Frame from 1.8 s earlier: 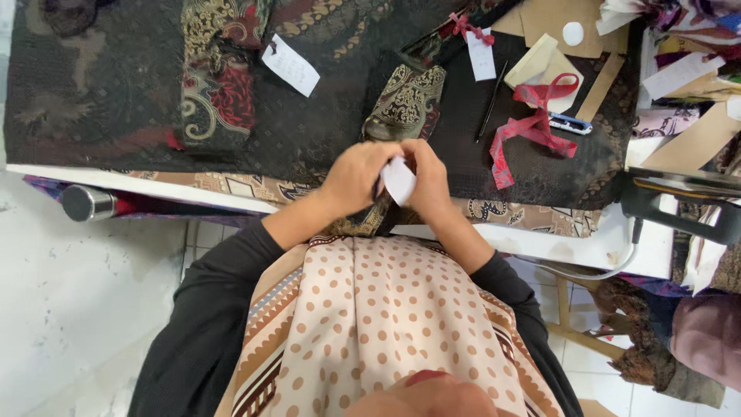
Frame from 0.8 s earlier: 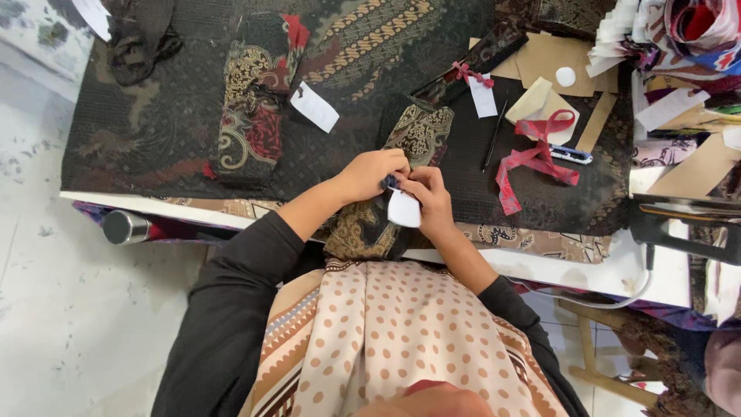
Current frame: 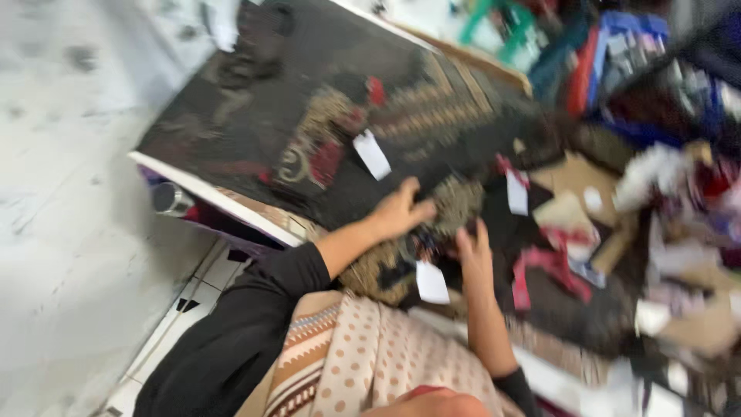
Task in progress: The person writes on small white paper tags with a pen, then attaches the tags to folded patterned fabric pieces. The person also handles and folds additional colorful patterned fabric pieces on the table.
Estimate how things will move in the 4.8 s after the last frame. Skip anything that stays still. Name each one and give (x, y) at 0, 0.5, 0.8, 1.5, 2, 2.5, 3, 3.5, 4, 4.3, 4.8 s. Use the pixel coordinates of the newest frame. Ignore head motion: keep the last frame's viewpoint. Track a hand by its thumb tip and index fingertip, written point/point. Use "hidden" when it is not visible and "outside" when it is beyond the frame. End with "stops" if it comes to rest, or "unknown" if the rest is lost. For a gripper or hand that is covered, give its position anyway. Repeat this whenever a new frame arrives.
black and gold batik bundle with white tag: (423, 241) (429, 234) (424, 225) (384, 188) (393, 212) (380, 200) (381, 201) (446, 171) outside (493, 39) hidden
black, gold and red batik bundle with white tag: (322, 137) (330, 129) (347, 146) (402, 201) (390, 182) (389, 184) (387, 191) (460, 164) outside (500, 36) hidden
narrow dark fabric bundle with red tie and tag: (507, 168) (507, 168) (507, 168) (507, 168) (477, 151) (401, 178) (388, 201) (434, 201) (559, 5) hidden hidden
left hand: (435, 208)/(419, 177) (339, 124)/(314, 108) (353, 149)/(348, 134) (391, 209)/(401, 183) (388, 171)/(378, 155) (390, 180)/(377, 152) (397, 193)/(386, 153) (424, 183)/(426, 127) (430, 183)/(435, 154) (430, 176)/(437, 149) (429, 175)/(437, 154)
right hand: (459, 229)/(478, 212) (458, 229)/(448, 229) (452, 218)/(447, 219) (465, 182)/(463, 162) (484, 159)/(483, 150) (424, 167)/(432, 149) (417, 161)/(429, 131) (462, 160)/(472, 116) (558, 4)/outside (488, 74)/(518, 41) (502, 78)/(547, 57)

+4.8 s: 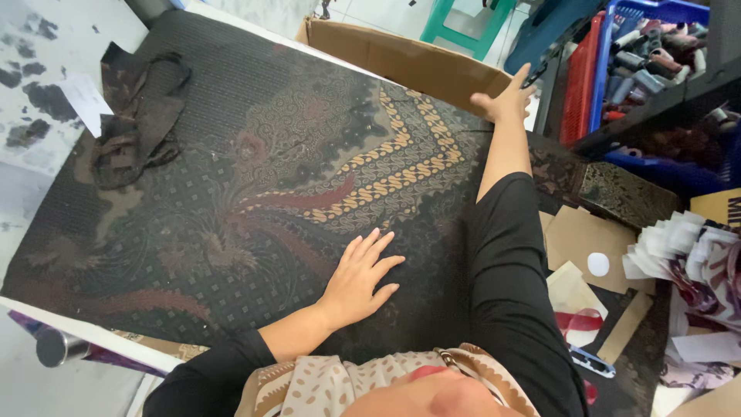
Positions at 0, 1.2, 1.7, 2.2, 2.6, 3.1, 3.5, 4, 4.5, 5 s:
pinkish-red fabric strip: (579, 323) (596, 363) (355, 280) (357, 273) (362, 321) (362, 321) (362, 321) (362, 321) (362, 321) (488, 326)
small blue and silver stapler: (593, 363) hidden (596, 375) (622, 333) (641, 303) stops
black pen: (514, 312) (514, 312) (514, 312) (514, 312) (522, 381) outside outside outside outside hidden
left hand: (393, 290)/(399, 260) (457, 400)/(464, 347) (363, 289)/(352, 264) (365, 304)/(361, 270) (434, 385)/(435, 348) outside outside/(380, 409) outside (429, 389)/(433, 371) (436, 383)/(441, 332)
right hand: (475, 100)/(527, 67) (610, 379)/(607, 375) (577, 397)/(575, 372) (595, 289)/(601, 290) (518, 384)/(512, 384) outside outside outside outside (497, 344)/(498, 328)

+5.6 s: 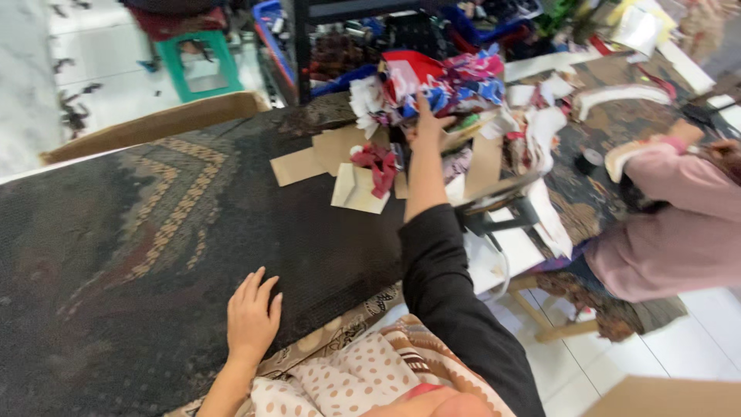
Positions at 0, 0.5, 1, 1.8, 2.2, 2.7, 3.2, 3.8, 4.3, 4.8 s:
black pen: hidden hidden hidden hidden (247, 255) hidden hidden hidden (237, 279) (246, 273)
stack of colorful patterned fabric pieces: (426, 87) (428, 72) (348, 132) (221, 284) (220, 279) (214, 283) (210, 289) (213, 287) (199, 298) (199, 298)
purple fabric tie with white tag: hidden hidden hidden (231, 273) (236, 264) (213, 271) (224, 252) (222, 271) (216, 288) (230, 287)
left hand: (278, 294)/(273, 277) (276, 297)/(270, 279) (226, 291)/(238, 264) (235, 335)/(184, 316) (232, 288)/(215, 271) (222, 287)/(218, 275) (225, 283)/(215, 278) (232, 287)/(219, 281) (212, 313)/(211, 303) (220, 300)/(223, 297)
right hand: (421, 94)/(457, 117) (449, 93)/(446, 96) (401, 165)/(378, 150) (301, 296)/(295, 284) (257, 253)/(260, 247) (234, 266)/(224, 256) (252, 214)/(247, 208) (254, 242)/(253, 245) (252, 279)/(246, 262) (256, 273)/(251, 268)

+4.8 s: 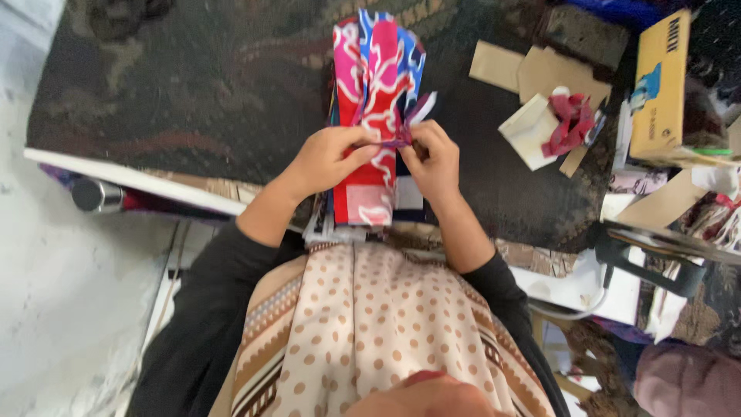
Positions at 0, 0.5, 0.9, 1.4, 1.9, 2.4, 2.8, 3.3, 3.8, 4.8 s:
black pen: (416, 142) (428, 143) (438, 144) hidden hidden hidden (532, 149) (531, 177) stops
stack of colorful patterned fabric pieces: (370, 127) (370, 127) (370, 127) (370, 127) (370, 127) (370, 127) (363, 129) (344, 141) (339, 158) (361, 133)
purple fabric tie with white tag: (389, 142) (403, 149) (415, 133) (409, 148) (360, 146) (301, 123) (294, 73) stops
red, pink and navy patterned fabric piece: hidden hidden hidden hidden hidden (376, 127) (376, 127) (378, 126) (387, 127) (617, 183)
folded navy fabric with blue and red motifs: hidden hidden hidden hidden hidden hidden hidden hidden (346, 175) (607, 190)
left hand: (366, 146)/(366, 144) (392, 150)/(393, 138) (395, 155)/(395, 149) (372, 163)/(369, 155) (288, 160)/(291, 148) (220, 113)/(200, 101) (348, 165)/(338, 137) (357, 161)/(355, 129) (339, 170)/(329, 140) (334, 134)/(317, 140)
right hand: (405, 147)/(407, 139) (396, 158)/(403, 156) (423, 136)/(418, 142) (407, 159)/(404, 140) (407, 146)/(410, 144) (424, 154)/(423, 135) (518, 163)/(539, 143) (408, 181)/(425, 153) (407, 206)/(437, 166) (633, 200)/(628, 183)

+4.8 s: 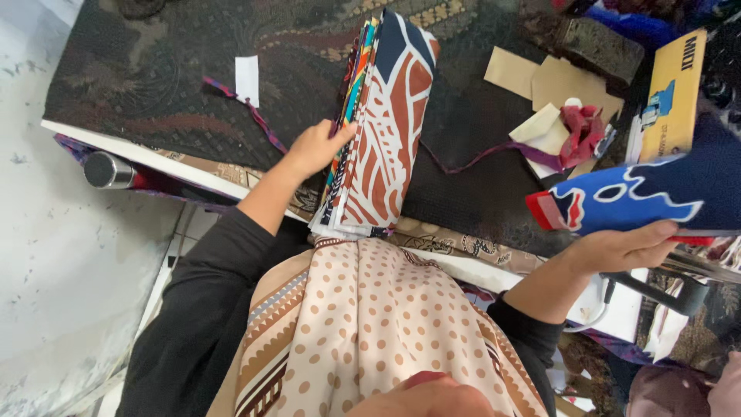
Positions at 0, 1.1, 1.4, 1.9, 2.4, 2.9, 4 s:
stack of colorful patterned fabric pieces: (380, 127) (135, 30) (118, 50) stops
red, pink and navy patterned fabric piece: (637, 197) (548, 205) (582, 170) (411, 121) (415, 113) (416, 148) (504, 79)
folded navy fabric with blue and red motifs: (625, 203) (528, 213) (557, 178) (359, 161) (395, 175) stops
left hand: (353, 126)/(334, 132) (119, 35)/(90, 14) (245, 63)/(253, 49) (359, 146)/(353, 108) (391, 190)/(399, 177) (388, 94)/(404, 88) (392, 43)/(399, 34)
right hand: (651, 215)/(648, 198) (523, 196)/(515, 202) (561, 181)/(558, 181) (391, 218)/(397, 188) (441, 199)/(439, 178) (490, 152)/(488, 130) (682, 24)/(681, 42)

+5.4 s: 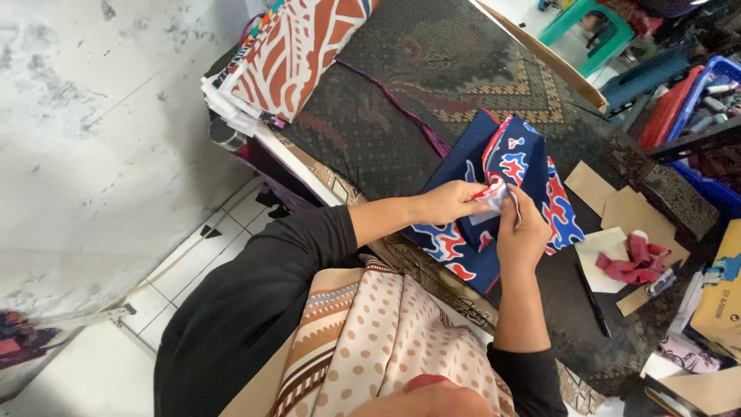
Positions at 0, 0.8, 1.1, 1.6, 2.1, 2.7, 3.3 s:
red, pink and navy patterned fabric piece: (515, 180) (531, 180) (544, 156) (435, 160) (437, 167) (438, 172) (430, 170)
left hand: (486, 208)/(499, 199) (423, 137)/(428, 128) unknown
right hand: (512, 200)/(514, 190) (673, 241)/(662, 243) outside (553, 341)/(553, 331) (527, 336)/(523, 331) (542, 325)/(531, 317) (518, 297)/(545, 266)

